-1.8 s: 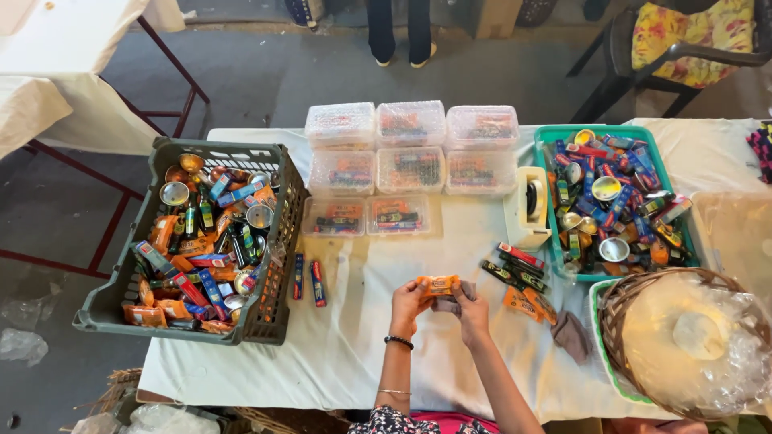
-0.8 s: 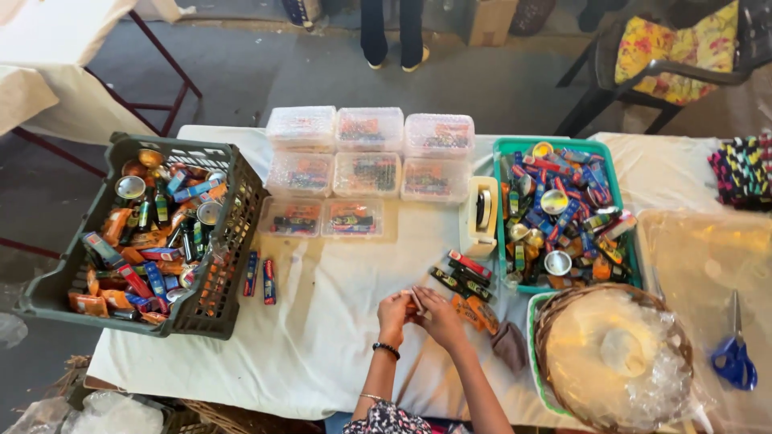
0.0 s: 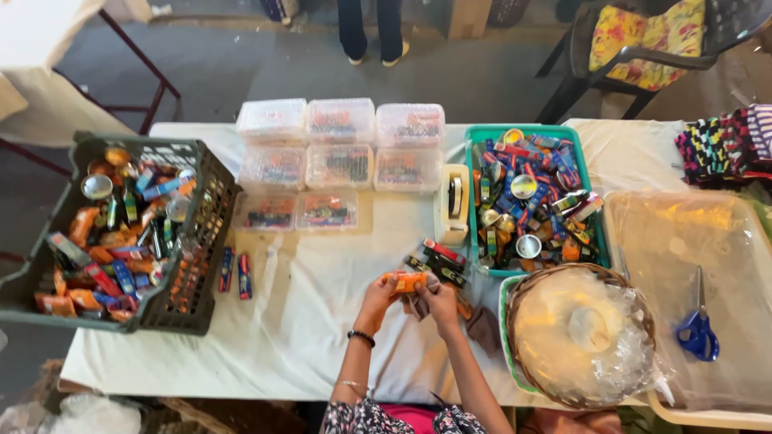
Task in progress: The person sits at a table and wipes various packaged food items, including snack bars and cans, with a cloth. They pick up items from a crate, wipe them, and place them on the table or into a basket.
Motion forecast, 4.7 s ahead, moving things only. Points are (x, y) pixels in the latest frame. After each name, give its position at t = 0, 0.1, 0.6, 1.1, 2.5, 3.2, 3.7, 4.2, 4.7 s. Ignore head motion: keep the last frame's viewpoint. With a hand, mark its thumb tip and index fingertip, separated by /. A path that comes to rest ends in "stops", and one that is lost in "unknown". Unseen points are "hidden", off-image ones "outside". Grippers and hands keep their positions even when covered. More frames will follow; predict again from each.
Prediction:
orange snack packet: (409, 282) (406, 279) (395, 289) (392, 295) (391, 296) hidden hidden hidden (394, 288)
small grey-brown wiping cloth: (421, 301) (426, 293) (418, 310) (416, 316) (420, 309) (393, 280) (401, 278) (403, 278) (407, 295)
left hand: (395, 274)/(404, 273) (392, 275)/(401, 273) (379, 282)/(386, 279) (379, 287)/(387, 286) (373, 288)/(383, 290) (379, 279)/(393, 276) stops
right hand: (418, 283)/(416, 288) (427, 280)/(425, 282) (421, 298)/(427, 303) (419, 304)/(423, 302) (422, 298)/(423, 297) (383, 310)/(380, 278) (383, 303)/(384, 274) (386, 304)/(389, 275) (420, 295)/(416, 271)

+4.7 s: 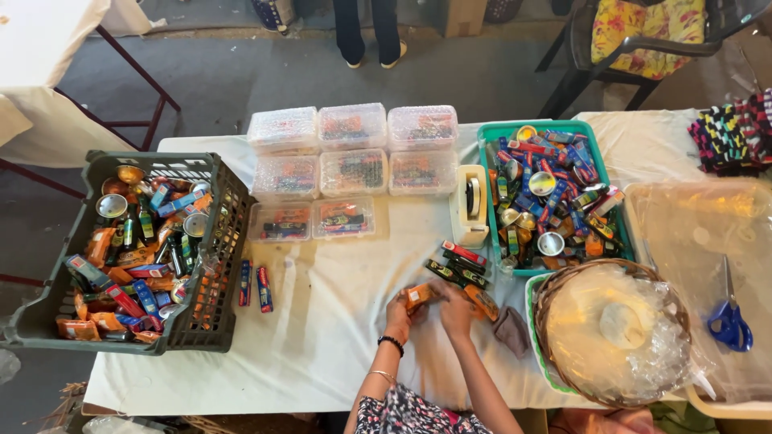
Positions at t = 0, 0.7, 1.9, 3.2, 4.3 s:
orange snack packet: (417, 295) (401, 274) (448, 286) (385, 299) hidden
small grey-brown wiping cloth: (432, 301) (395, 263) (457, 285) hidden hidden
left hand: (403, 287)/(414, 285) (390, 259)/(393, 267) (445, 277)/(446, 278) (375, 271)/(392, 259) (396, 281)/(410, 280)
right hand: (446, 300)/(439, 277) (401, 282)/(398, 256) (464, 273)/(454, 290) (386, 284)/(381, 263) (397, 307)/(389, 292)

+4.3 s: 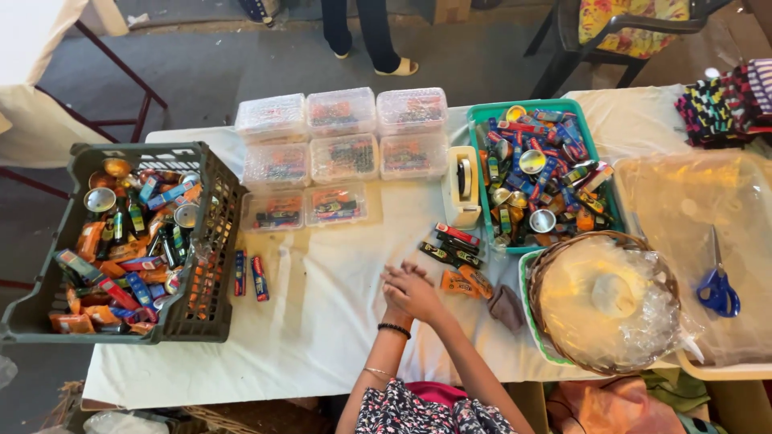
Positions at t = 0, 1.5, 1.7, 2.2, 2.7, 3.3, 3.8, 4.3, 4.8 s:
orange snack packet: hidden hidden (376, 289) (399, 281) (412, 273) (407, 270) (417, 274) (427, 277) (437, 271)
left hand: (389, 265)/(403, 263) (381, 267)/(400, 260) (360, 279)/(373, 273) (379, 265)/(393, 268) (400, 263)/(403, 262) (392, 261)/(395, 260) (409, 264)/(409, 262) (414, 261)/(420, 262) (413, 259)/(413, 258)
right hand: (390, 288)/(382, 274) (395, 280)/(399, 260) (382, 291)/(380, 279) (406, 277)/(403, 272) (423, 270)/(421, 266) (417, 268)/(415, 265) (409, 262)/(411, 255) (442, 260)/(425, 264) (422, 265)/(407, 262)

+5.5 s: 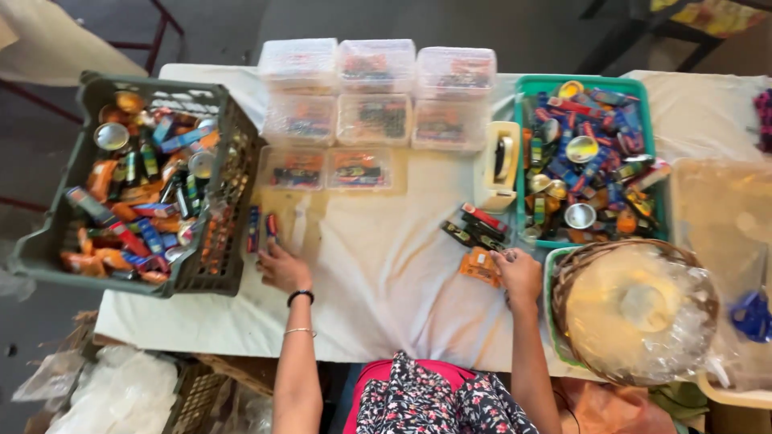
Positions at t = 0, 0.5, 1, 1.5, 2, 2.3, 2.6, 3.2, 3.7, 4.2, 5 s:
small grey-brown wiping cloth: (509, 256) (473, 257) (438, 258) (434, 240) (400, 254) (435, 231) (417, 246) (431, 235) (425, 239) (397, 263) (437, 236)
slim red and blue box: (273, 231) (403, 232) (417, 247) (411, 249) (418, 248) (412, 250) (411, 251) (411, 253) (410, 252) (416, 247) (415, 245)
left hand: (290, 254)/(269, 239) (382, 249)/(382, 229) (397, 260)/(396, 246) (403, 265)/(393, 248) (389, 266)/(388, 253) (399, 263)/(394, 251) (395, 262)/(391, 250) (401, 264)/(395, 254) (399, 263)/(395, 254) (394, 264)/(394, 253) (401, 249)/(395, 238)
right hand: (492, 253)/(501, 256) (457, 255)/(464, 236) (440, 273)/(430, 273) (427, 243)/(429, 235) (391, 263)/(388, 251) (428, 237)/(427, 228) (416, 256)/(410, 246) (427, 242)/(421, 238) (429, 245)/(418, 241) (403, 272)/(393, 262) (438, 238)/(437, 223)

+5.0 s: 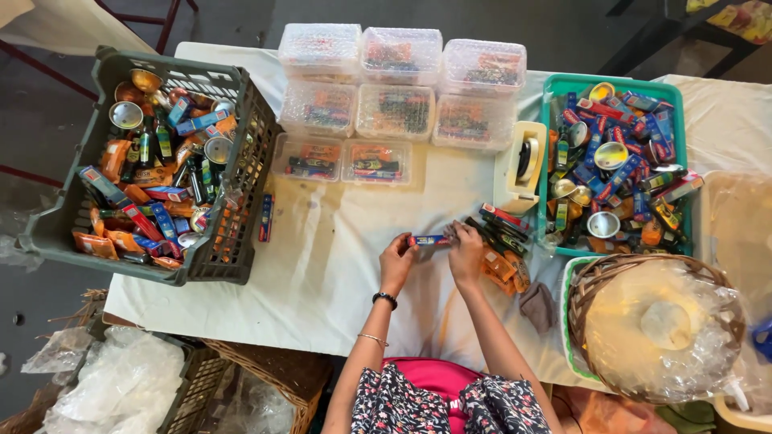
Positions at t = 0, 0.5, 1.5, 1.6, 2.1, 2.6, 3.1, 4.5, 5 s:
small grey-brown wiping cloth: (454, 234) (439, 235) (414, 254) (417, 247) (432, 236) (455, 225) (458, 236) (434, 240) (461, 225)
right hand: (454, 237)/(455, 221) (440, 242)/(433, 229) (408, 255)/(408, 248) (421, 244)/(418, 240) (429, 243)/(426, 240) (449, 227)/(446, 224) (450, 238)/(449, 235) (431, 249)/(425, 243) (456, 231)/(451, 227)

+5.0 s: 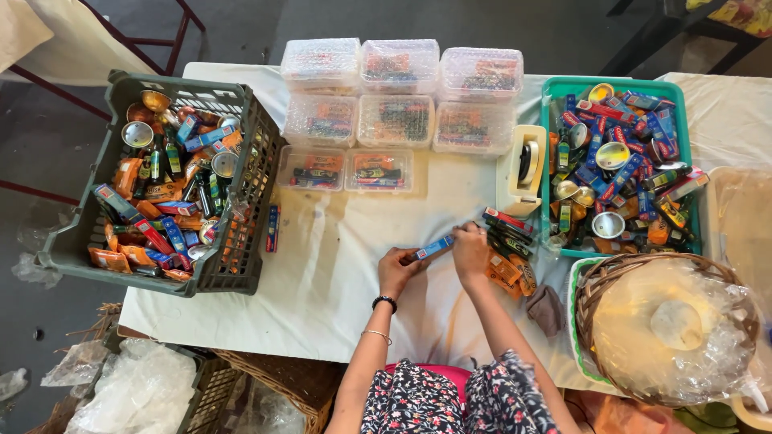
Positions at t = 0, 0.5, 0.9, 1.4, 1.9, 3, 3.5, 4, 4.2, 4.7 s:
small grey-brown wiping cloth: (462, 229) (425, 250) (457, 232) (443, 236) (459, 233) (417, 249) (457, 231) (449, 232) (459, 229) (440, 232)
left hand: (423, 262)/(418, 250) (418, 261)/(414, 252) (425, 263)/(417, 253) (422, 263)/(416, 253) (430, 255)/(424, 245) (420, 251)/(403, 222) stops
right hand: (457, 236)/(452, 231) (421, 258)/(416, 253) (455, 237)/(449, 232) (440, 247)/(433, 244) (458, 231)/(455, 223) (418, 251)/(414, 244) (455, 234)/(453, 231) (445, 236)/(442, 237) (455, 230)/(455, 232) (439, 236)/(435, 234)

